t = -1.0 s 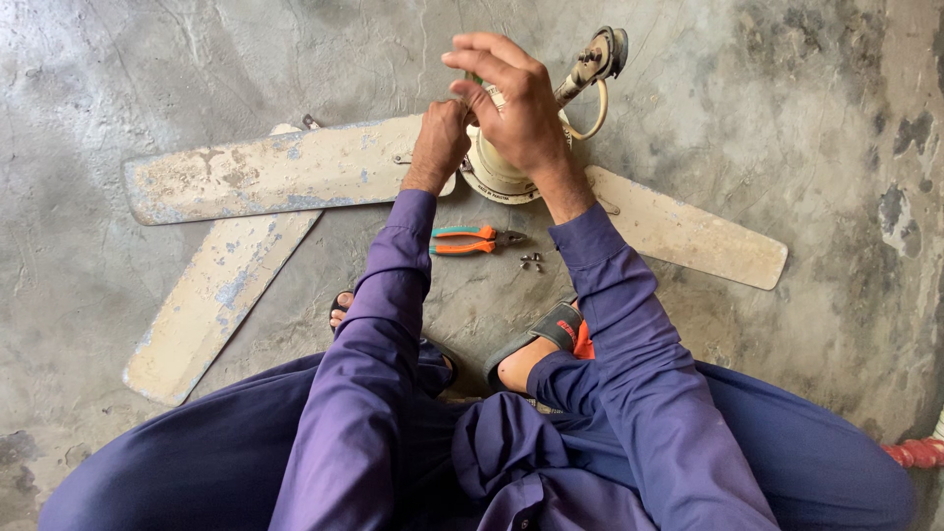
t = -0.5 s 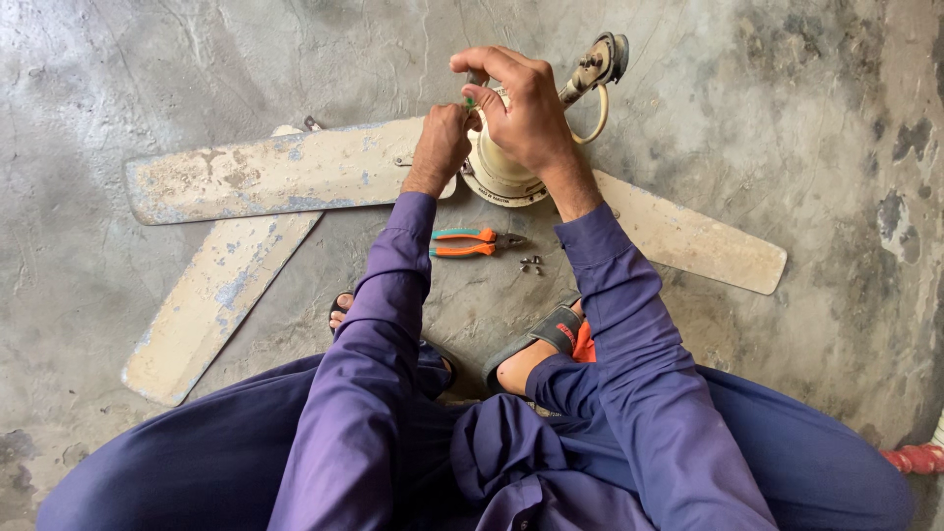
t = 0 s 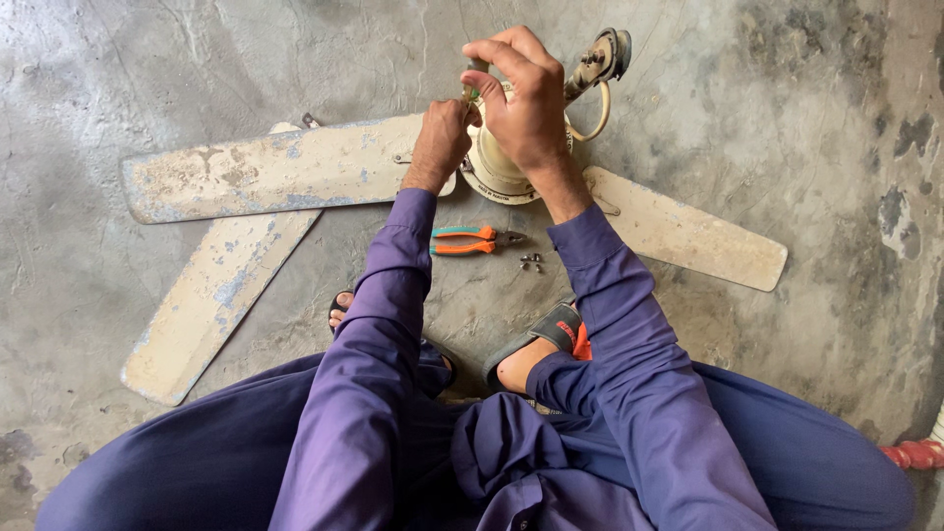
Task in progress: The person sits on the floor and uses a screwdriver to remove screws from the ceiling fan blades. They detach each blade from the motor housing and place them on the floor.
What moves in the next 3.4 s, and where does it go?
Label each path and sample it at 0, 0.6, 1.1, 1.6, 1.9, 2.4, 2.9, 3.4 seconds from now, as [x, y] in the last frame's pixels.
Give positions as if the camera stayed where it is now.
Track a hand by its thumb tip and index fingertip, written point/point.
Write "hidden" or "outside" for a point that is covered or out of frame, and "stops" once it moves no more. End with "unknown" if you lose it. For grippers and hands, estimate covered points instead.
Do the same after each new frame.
right hand: [461, 72]/[470, 50] [462, 81]/[460, 59] [457, 78]/[465, 48] [468, 76]/[472, 35] [454, 93]/[461, 48] stops

